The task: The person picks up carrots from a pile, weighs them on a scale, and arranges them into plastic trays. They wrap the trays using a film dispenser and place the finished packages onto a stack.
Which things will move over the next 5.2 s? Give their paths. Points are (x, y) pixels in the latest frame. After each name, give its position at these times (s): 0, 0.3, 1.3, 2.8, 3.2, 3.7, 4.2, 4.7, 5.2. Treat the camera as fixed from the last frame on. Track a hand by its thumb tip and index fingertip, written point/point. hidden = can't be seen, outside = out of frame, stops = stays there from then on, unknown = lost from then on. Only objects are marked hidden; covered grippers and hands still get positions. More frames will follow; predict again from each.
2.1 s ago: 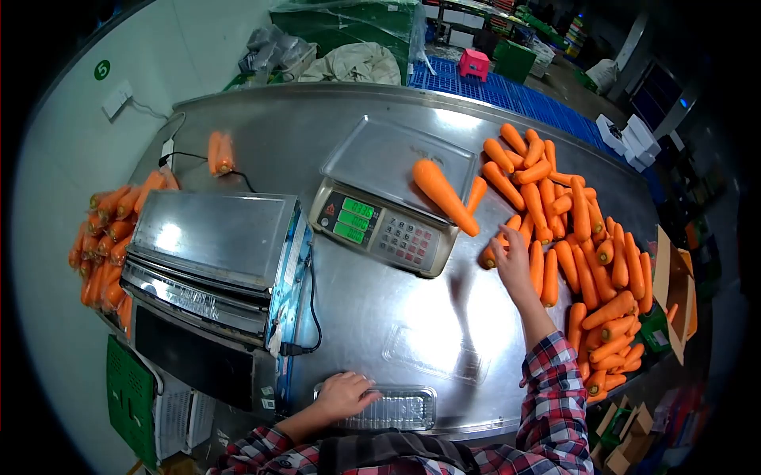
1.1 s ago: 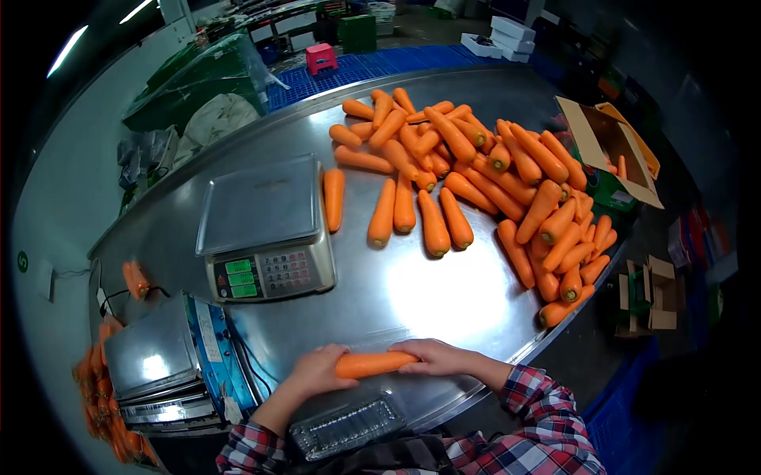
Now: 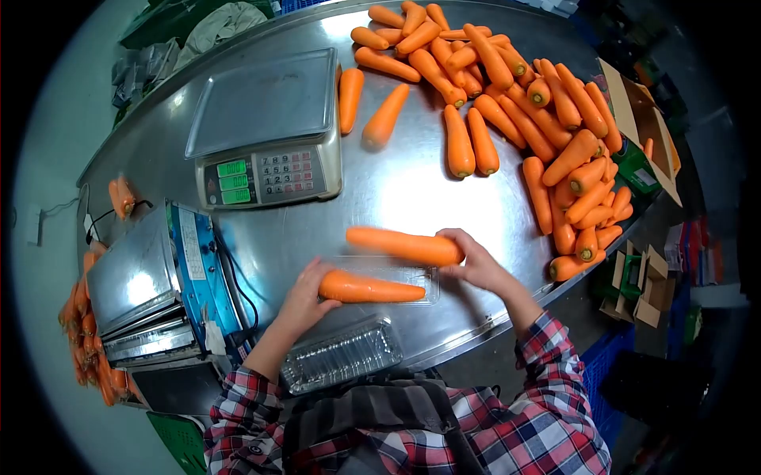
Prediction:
large orange carrot: (370, 289) (363, 298) (362, 296) (108, 316) (108, 316) (111, 314) (112, 312) (121, 360) (177, 416)
long orange carrot: (407, 246) (385, 279) (377, 276) (103, 301) (103, 301) (106, 296) (106, 295) (114, 341) (170, 399)
clear plastic tray: (383, 283) (374, 289) (369, 283) (111, 306) (111, 306) (114, 303) (114, 303) (122, 349) (176, 406)
sheet of clear cling film: hidden hidden hidden (148, 327) (103, 330) (138, 284) (136, 284) (141, 334) (183, 394)
left hand: (339, 305)/(334, 269) (332, 311)/(327, 276) (329, 294)/(320, 267) (112, 346)/(112, 349) (63, 339)/(68, 350) (95, 290)/(96, 288) (94, 303)/(102, 307) (97, 352)/(104, 359) (156, 419)/(164, 422)
right hand: (440, 272)/(441, 237) (427, 299)/(419, 275) (429, 294)/(430, 286) (155, 336)/(160, 338) (96, 324)/(106, 336) (126, 270)/(130, 266) (127, 279)/(136, 280) (135, 333)/(144, 339) (174, 381)/(170, 374)

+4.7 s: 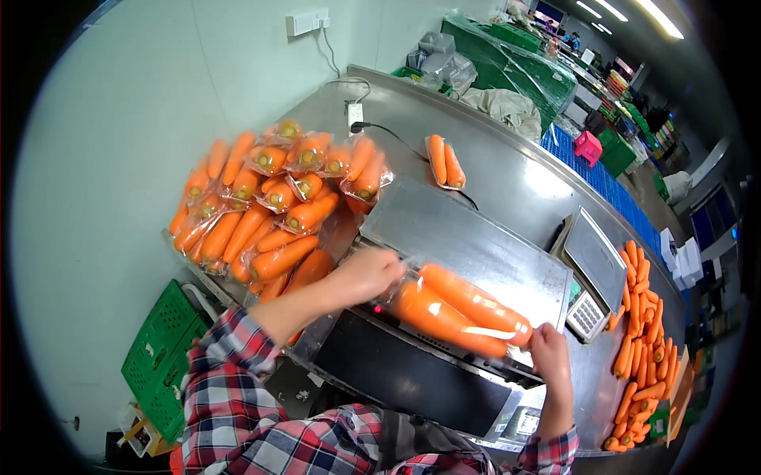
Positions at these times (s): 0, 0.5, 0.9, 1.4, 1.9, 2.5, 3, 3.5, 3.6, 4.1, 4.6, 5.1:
large orange carrot: (446, 321) (386, 405) (419, 440) (414, 453) (384, 416) (380, 139) (387, 150) stops
long orange carrot: (477, 304) (400, 385) (427, 418) (421, 438) (416, 404) (386, 152) (381, 164) stops
thick orange carrot: (634, 314) (634, 314) (634, 314) (634, 314) (634, 314) (634, 314) (634, 314) (634, 314) (634, 314) (634, 314) (640, 314) (625, 295)
clear plastic tray: (460, 315) (393, 394) (422, 426) (418, 444) (400, 407) (381, 145) (382, 157) stops
clear plastic tray: hidden hidden hidden hidden hidden hidden hidden (543, 422) (551, 418) (570, 389) stops
sheet of clear cling film: (460, 315) (394, 384) (420, 412) (415, 437) (398, 404) (381, 145) (382, 157) stops
left hand: (403, 268)/(391, 282) (327, 381)/(327, 389) (329, 428)/(356, 406) (464, 431)/(482, 421) (373, 353)/(378, 367) (370, 131)/(383, 135) (347, 135)/(358, 138) (569, 430)/(588, 413) (577, 423)/(594, 410) (581, 394)/(582, 392) (568, 400)/(569, 397) (561, 402)/(560, 397)
right hand: (531, 332)/(527, 342) (477, 384)/(482, 376) (499, 372)/(489, 370) (425, 446)/(395, 419) (472, 401)/(454, 388) (506, 414)/(505, 400) (529, 447)/(530, 439) (574, 429)/(577, 426) (586, 423)/(588, 421) (629, 331)/(636, 330) (633, 327)/(634, 327) (626, 316)/(631, 309)

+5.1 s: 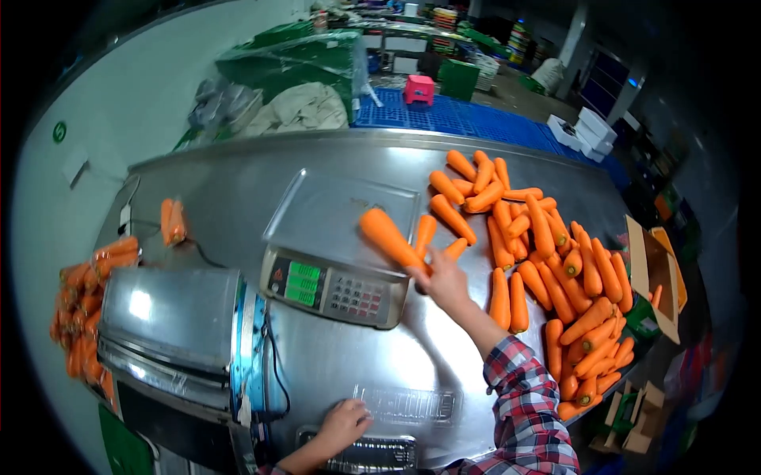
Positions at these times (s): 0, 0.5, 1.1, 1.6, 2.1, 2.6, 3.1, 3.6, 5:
thick orange carrot: (392, 241) (388, 243) (389, 241) (406, 376) (397, 398) (399, 396) (398, 392) (398, 391) (387, 401)
stout orange carrot: (446, 186) (446, 186) (446, 186) (446, 186) (446, 186) (446, 186) (441, 188) (440, 188) (377, 244)
left hand: (371, 422)/(368, 415) (367, 421)/(364, 414) (365, 420)/(360, 411) (368, 416)/(340, 377) (371, 413)/(369, 382) stops
right hand: (416, 268)/(430, 251) (462, 298)/(473, 280) (408, 268)/(427, 256) (441, 385)/(432, 378) (453, 323)/(449, 326) (443, 220)/(457, 216) (441, 206)/(451, 203) (437, 204)/(448, 201) (351, 245)/(351, 215)

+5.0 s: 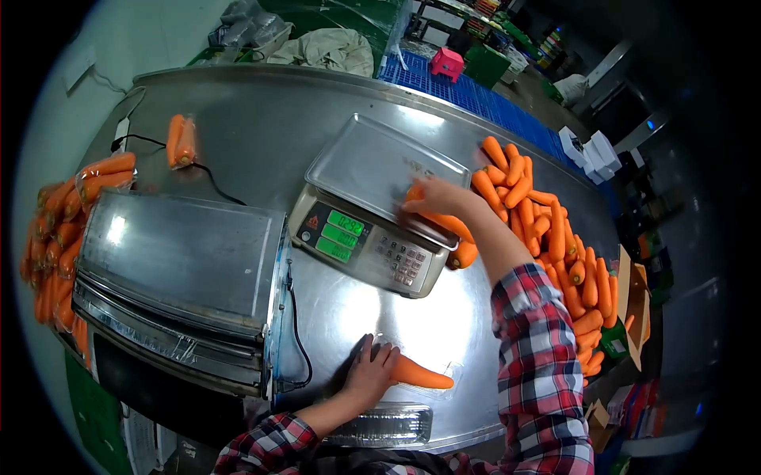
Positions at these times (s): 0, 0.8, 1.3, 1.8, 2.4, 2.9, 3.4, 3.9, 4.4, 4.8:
thick orange carrot: (413, 372) (405, 380) (397, 378) (403, 376) (156, 284) (123, 265) (123, 265) (123, 267) (110, 271) (115, 378)
stout orange carrot: (440, 214) (440, 383) (428, 379) (438, 378) (171, 274) (130, 251) (130, 251) (129, 250) (112, 254) (115, 369)
clear plastic tray: (410, 368) (410, 368) (401, 379) (411, 377) (168, 282) (127, 263) (127, 263) (127, 262) (112, 267) (117, 375)
sheet of clear cling film: hidden hidden hidden hidden hidden (121, 322) (107, 313) (141, 259) (127, 262) (121, 371)
left hand: (393, 380)/(393, 348) (382, 382)/(393, 350) (373, 377)/(386, 345) (395, 370)/(388, 342) (114, 278)/(120, 251) (78, 290)/(74, 287) (71, 276)/(72, 289) (110, 221)/(115, 218) (94, 235)/(96, 241) (82, 335)/(86, 338)
right hand: (415, 209)/(415, 178) (468, 382)/(467, 391) (446, 397)/(454, 383) (458, 396)/(456, 393) (237, 301)/(241, 283) (200, 349)/(214, 360) (181, 344)/(185, 355) (183, 240)/(190, 242) (179, 267)/(180, 285) (177, 391)/(182, 403)

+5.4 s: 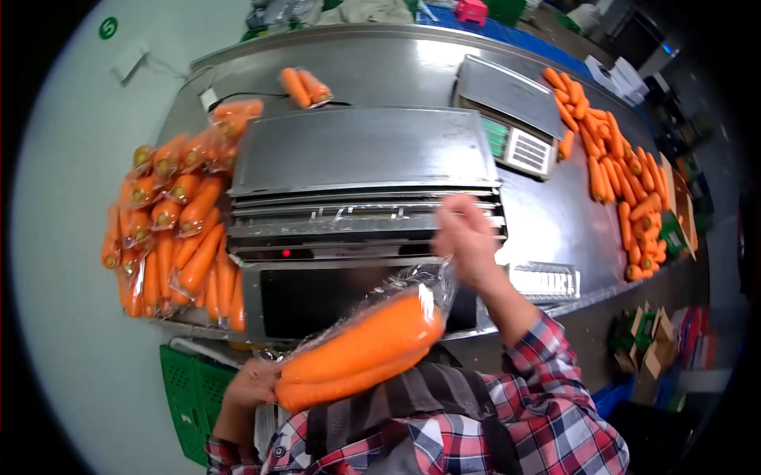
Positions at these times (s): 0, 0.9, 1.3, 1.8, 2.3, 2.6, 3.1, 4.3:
tapered orange carrot: (566, 144) (566, 144) (566, 144) (566, 144) (566, 144) (566, 144) (566, 144) (549, 118)
thick orange carrot: (352, 380) (346, 369) (224, 154) (213, 127) hidden hidden hidden hidden
stout orange carrot: (363, 342) (363, 337) (193, 116) (203, 115) hidden hidden hidden hidden
clear plastic tray: (359, 353) (352, 348) (210, 137) (208, 123) hidden hidden hidden hidden
clear plastic tray: hidden hidden hidden hidden hidden (532, 287) (557, 227) (555, 231)
sheet of clear cling film: (363, 336) (351, 346) (212, 138) (208, 124) hidden hidden hidden hidden
left hand: (278, 396)/(301, 361) (285, 325)/(313, 326) (145, 170)/(171, 159) (178, 128)/(188, 121) (216, 148)/(238, 132) (541, 174)/(541, 182) (554, 240)/(562, 233) (545, 260)/(544, 248)
right hand: (425, 221)/(424, 226) (419, 281)/(387, 300) (419, 276)/(392, 274) (517, 294)/(514, 285) (547, 311)/(543, 300) (551, 309)/(549, 302) (585, 226)/(584, 225) (538, 121)/(539, 98)

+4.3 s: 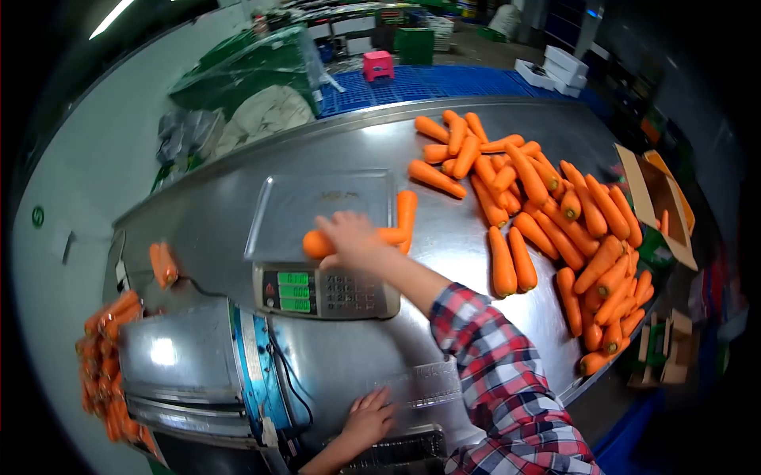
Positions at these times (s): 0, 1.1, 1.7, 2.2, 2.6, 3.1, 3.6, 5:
tapered orange carrot: (352, 241) (360, 184) (370, 227) (401, 384) (395, 383) (424, 396) (408, 393) (396, 407)
long orange carrot: (611, 302) (611, 302) (611, 302) (611, 302) (611, 302) (545, 367) (448, 449) (414, 387)
clear plastic tray: (422, 385) (422, 385) (422, 385) (422, 385) (422, 385) (422, 385) (422, 385) (404, 393)
left hand: (393, 423)/(396, 405) (387, 408)/(389, 388) (380, 408)/(380, 389) (383, 408)/(379, 374) (372, 402)/(371, 371) (443, 410)/(439, 375) (433, 465)/(442, 431) (365, 394)/(358, 374)
right hand: (326, 261)/(324, 221) (380, 194)/(391, 166) (401, 256)/(401, 249) (429, 397)/(434, 375) (590, 339)/(574, 338) (517, 395)/(507, 381) (469, 446)/(462, 423) (452, 399)/(452, 374)

